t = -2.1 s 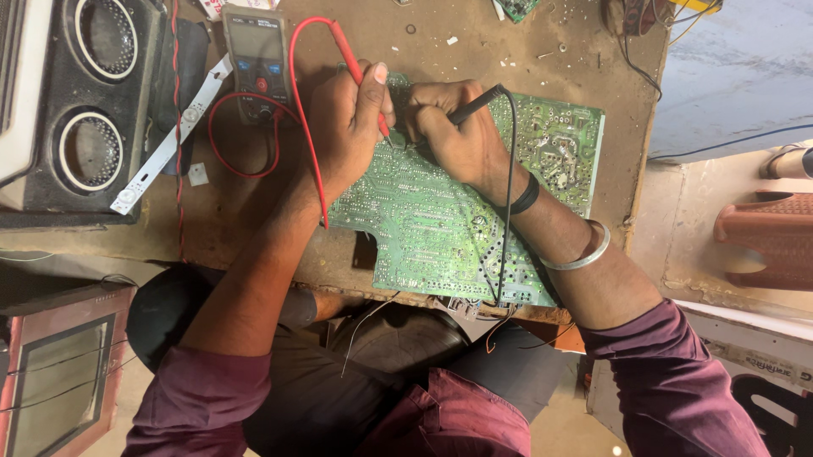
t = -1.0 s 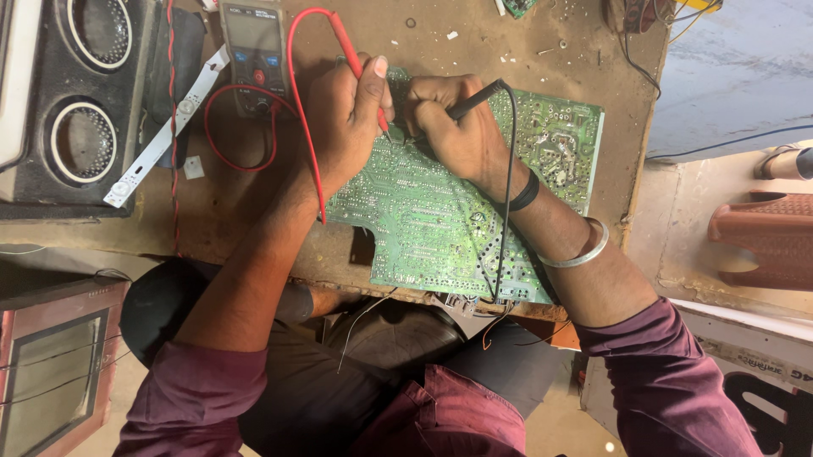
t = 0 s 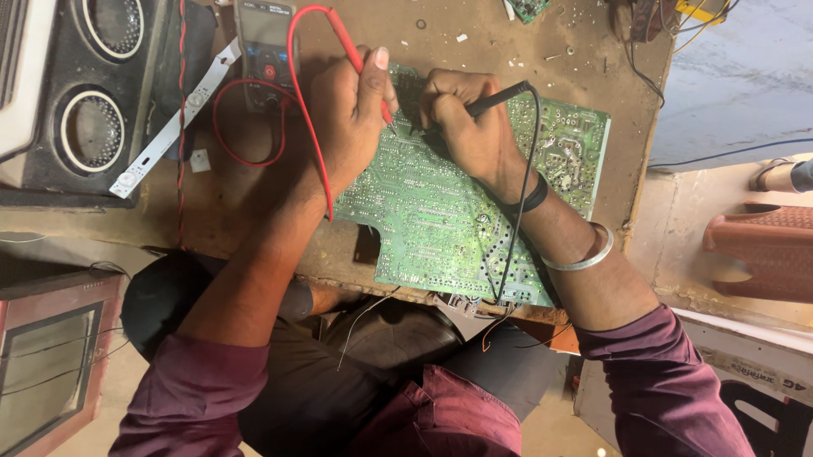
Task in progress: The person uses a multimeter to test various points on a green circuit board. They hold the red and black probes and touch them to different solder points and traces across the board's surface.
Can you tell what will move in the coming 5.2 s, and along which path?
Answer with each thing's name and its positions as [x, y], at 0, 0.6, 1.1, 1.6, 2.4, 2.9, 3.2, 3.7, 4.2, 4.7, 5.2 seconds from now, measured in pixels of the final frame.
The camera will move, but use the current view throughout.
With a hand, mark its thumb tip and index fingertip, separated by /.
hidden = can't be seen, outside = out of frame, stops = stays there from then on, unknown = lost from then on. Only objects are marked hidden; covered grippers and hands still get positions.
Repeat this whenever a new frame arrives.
red multimeter probe: [357, 61] [357, 60] [350, 61] [313, 56] [309, 58] [308, 57] [306, 57] [310, 57] [307, 56] [317, 56] [322, 56]
black multimeter probe: [480, 107] [481, 105] [485, 101] [484, 99] [483, 102] [454, 109] [448, 111] stops
left hand: [382, 53]/[387, 98] [383, 55]/[386, 97] [375, 51]/[382, 92] [329, 37]/[354, 69] [324, 40]/[348, 70] [321, 37]/[346, 70] [324, 40]/[346, 71] [327, 37]/[347, 69] [323, 35]/[347, 56] [335, 37]/[356, 50] [343, 43]/[350, 27]
right hand: [443, 102]/[433, 123] [443, 100]/[433, 122] [448, 93]/[431, 111] [447, 95]/[430, 112] [446, 95]/[429, 112] [407, 96]/[411, 92] [401, 102]/[404, 98] stops

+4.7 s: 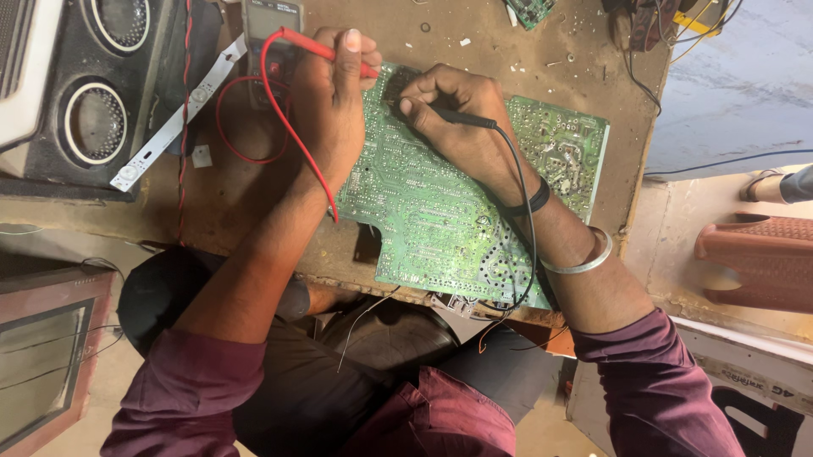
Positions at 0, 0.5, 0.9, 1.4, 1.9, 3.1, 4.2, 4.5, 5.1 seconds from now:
black multimeter probe: [450, 116] [450, 115] [452, 115] [455, 113] [451, 122] [453, 115] [449, 124] [450, 122] [467, 108]
left hand: [349, 36]/[368, 49] [355, 42]/[362, 26] [355, 42]/[364, 37] [356, 43]/[364, 50] [357, 40]/[362, 52] [354, 36]/[366, 45] [357, 35]/[367, 54] stops
right hand: [405, 104]/[408, 101] [405, 105]/[408, 101] [407, 104]/[410, 100] [410, 106]/[412, 103] [405, 112]/[405, 109] [406, 109]/[408, 107] [409, 122]/[406, 109] [407, 120]/[405, 109] [429, 95]/[425, 94]

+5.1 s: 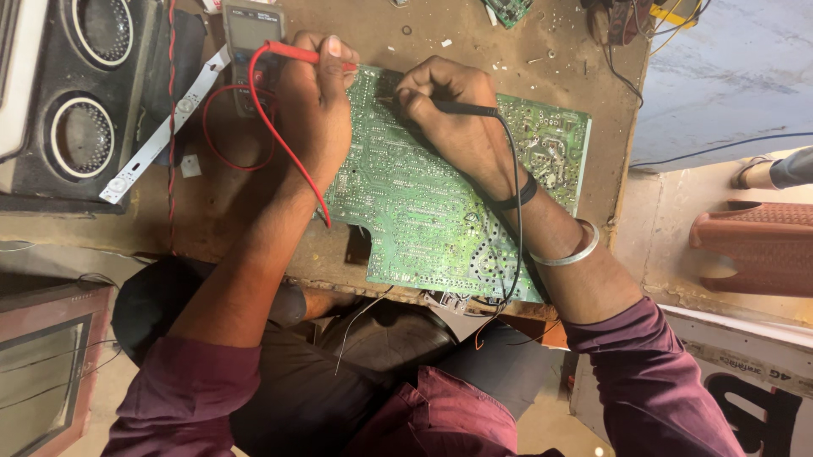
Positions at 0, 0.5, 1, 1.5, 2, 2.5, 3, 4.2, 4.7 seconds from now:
red multimeter probe: [313, 57] [312, 58] [312, 60] [312, 62] [316, 64] [319, 62] [323, 55] [323, 65] [330, 63]
black multimeter probe: [447, 107] [449, 106] [450, 108] [449, 110] [449, 99] [462, 105] [450, 133] [458, 129] [456, 118]
left hand: [334, 40]/[347, 60] [333, 42]/[345, 61] [333, 46]/[345, 62] [331, 45]/[344, 62] [336, 49]/[351, 66] [339, 48]/[351, 65] [344, 42]/[354, 61] [341, 51]/[358, 83] [348, 53]/[358, 78]
right hand: [409, 95]/[406, 94] [407, 95]/[405, 96] [407, 95]/[405, 95] [407, 98]/[405, 99] [403, 95]/[403, 81] [422, 101]/[419, 95] [415, 112]/[438, 101] [415, 123]/[410, 127] [417, 121]/[401, 127]

